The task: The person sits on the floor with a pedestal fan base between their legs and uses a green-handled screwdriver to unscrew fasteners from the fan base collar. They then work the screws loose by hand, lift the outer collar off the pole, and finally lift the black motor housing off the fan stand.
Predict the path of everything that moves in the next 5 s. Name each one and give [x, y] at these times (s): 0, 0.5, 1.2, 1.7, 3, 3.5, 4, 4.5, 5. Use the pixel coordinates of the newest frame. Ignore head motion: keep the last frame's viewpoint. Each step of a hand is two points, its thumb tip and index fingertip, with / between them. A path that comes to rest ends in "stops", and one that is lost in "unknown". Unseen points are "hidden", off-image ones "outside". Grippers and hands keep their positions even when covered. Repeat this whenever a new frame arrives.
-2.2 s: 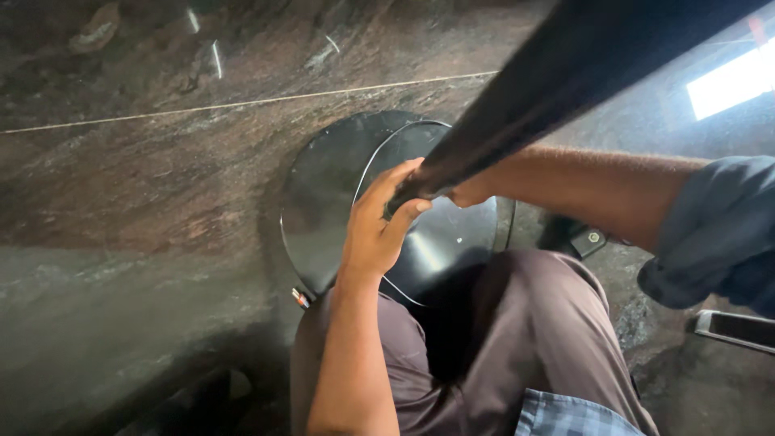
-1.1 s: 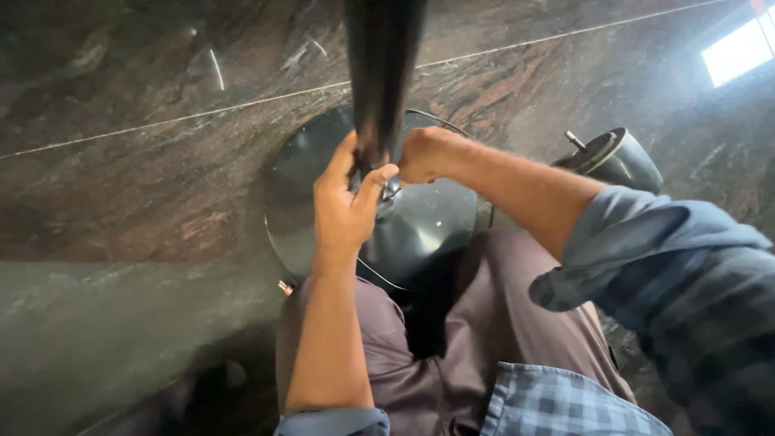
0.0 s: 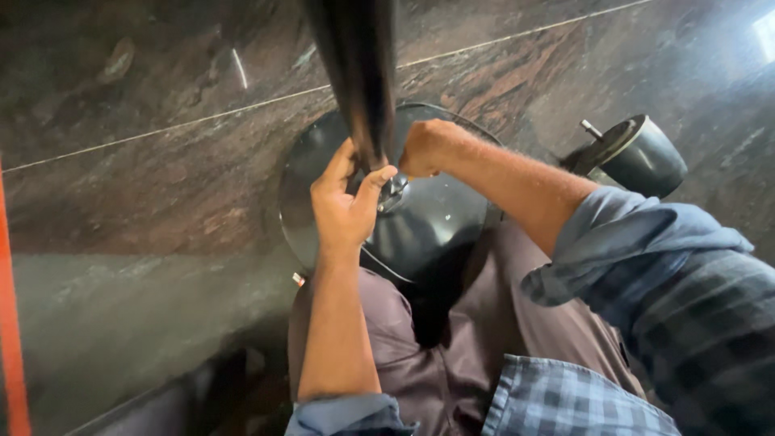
right hand: [423, 173]/[429, 174] [410, 170]/[419, 164] [418, 166]/[421, 158] [416, 166]/[421, 158] [401, 172]/[403, 163] [429, 171]/[413, 160] [397, 177]/[387, 162] [411, 170]/[410, 167] [432, 195]/[451, 191]

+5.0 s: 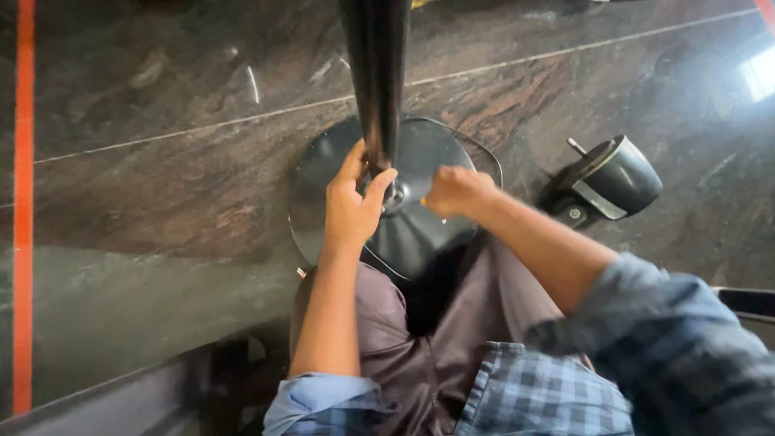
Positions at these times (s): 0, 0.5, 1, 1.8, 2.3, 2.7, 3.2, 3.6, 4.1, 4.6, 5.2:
green-handled screwdriver: [424, 201] [387, 270] outside outside outside outside outside outside [393, 383] [441, 280] [437, 185]
small metal screw: hidden hidden hidden outside hidden hidden hidden outside [327, 435] [391, 292] hidden
left hand: [392, 173]/[367, 140] [315, 272]/[299, 241] outside outside outside outside outside outside outside [397, 308]/[391, 305] [365, 221]/[358, 204]
right hand: [428, 204]/[446, 202] [399, 280]/[399, 269] outside outside outside outside outside outside [335, 424]/[319, 406] [399, 284]/[389, 277] [409, 185]/[403, 182]

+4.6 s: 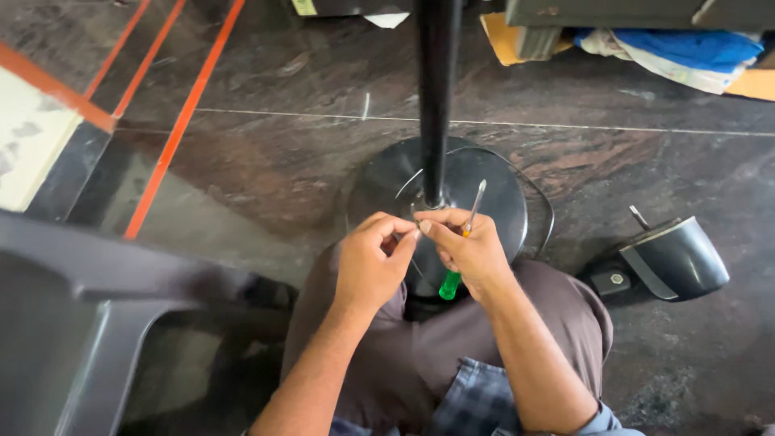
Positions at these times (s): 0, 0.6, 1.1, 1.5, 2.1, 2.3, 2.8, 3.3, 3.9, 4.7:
green-handled screwdriver: [466, 236] [495, 185] [457, 176] [453, 177] [453, 177] [455, 177] [466, 177] [484, 205] [501, 186] [454, 133]
small metal screw: [417, 224] hidden hidden hidden hidden hidden [440, 187] stops
left hand: [416, 233]/[413, 229] [418, 191]/[417, 174] [408, 193]/[403, 192] [409, 194]/[404, 191] [410, 197]/[408, 192] [409, 196]/[409, 190] [411, 194]/[411, 189] [462, 211]/[466, 191] [475, 214]/[478, 200] [445, 130]/[444, 116]
right hand: [426, 224]/[420, 219] [469, 177]/[464, 173] [445, 181]/[441, 179] [442, 185]/[439, 183] [443, 183]/[445, 183] [443, 183]/[446, 182] [457, 179]/[453, 175] [485, 212]/[477, 202] [513, 179]/[512, 163] [452, 141]/[452, 126]

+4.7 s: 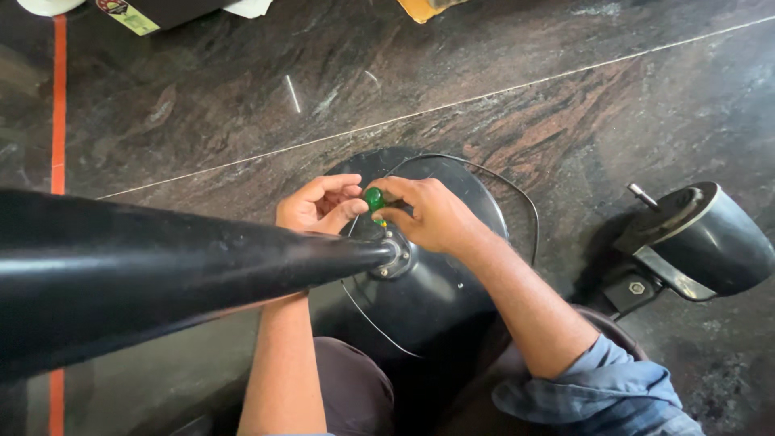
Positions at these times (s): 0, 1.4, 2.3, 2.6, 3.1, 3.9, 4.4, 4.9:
green-handled screwdriver: [377, 203] [363, 208] [370, 215] [358, 211] [359, 206] [363, 207] [364, 214] [364, 215]
left hand: [363, 202]/[356, 178] [375, 221]/[369, 194] [368, 226]/[366, 198] [366, 221]/[359, 196] [370, 217]/[358, 197] [377, 214]/[362, 194] [357, 218]/[361, 191] [371, 216]/[357, 200]
right hand: [378, 217]/[371, 192] [374, 226]/[380, 207] [377, 234]/[373, 218] [367, 234]/[375, 212] [374, 228]/[373, 211] [373, 231]/[376, 214] [372, 233]/[369, 222] [369, 237]/[370, 219]

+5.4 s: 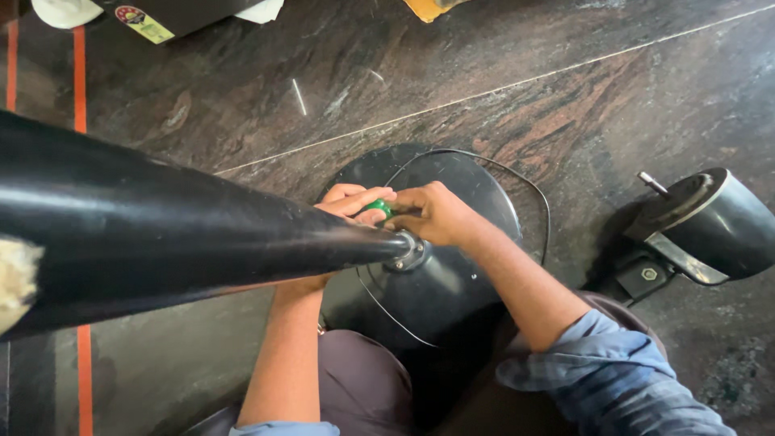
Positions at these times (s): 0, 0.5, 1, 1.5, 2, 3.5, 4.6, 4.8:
left hand: [385, 218]/[386, 192] [387, 203]/[371, 180] [394, 221]/[385, 189] [386, 212]/[383, 181] [392, 206]/[387, 188] [379, 211]/[376, 190] [376, 218]/[367, 199] [378, 216]/[368, 198]

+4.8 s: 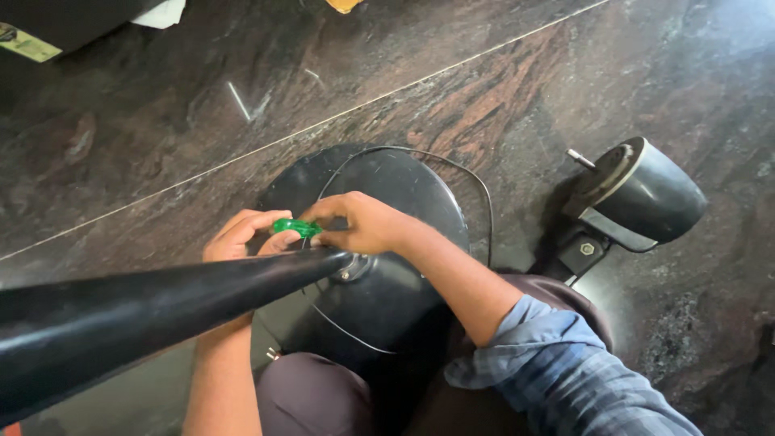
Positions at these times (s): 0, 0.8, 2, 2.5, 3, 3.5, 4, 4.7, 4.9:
left hand: [298, 234]/[286, 216] [280, 235]/[268, 216] [278, 236]/[266, 216] [280, 233]/[268, 214] [291, 231]/[275, 211] [296, 227]/[287, 204] [294, 221]/[278, 207] [318, 227]/[304, 208] [313, 236]/[305, 211]
right hand: [320, 244]/[302, 220] [372, 237]/[361, 221] [368, 240]/[347, 224] [370, 249]/[351, 234] [367, 241]/[351, 221] [335, 234]/[325, 225] [327, 242]/[324, 230] [322, 244]/[305, 225] [321, 245]/[309, 223]

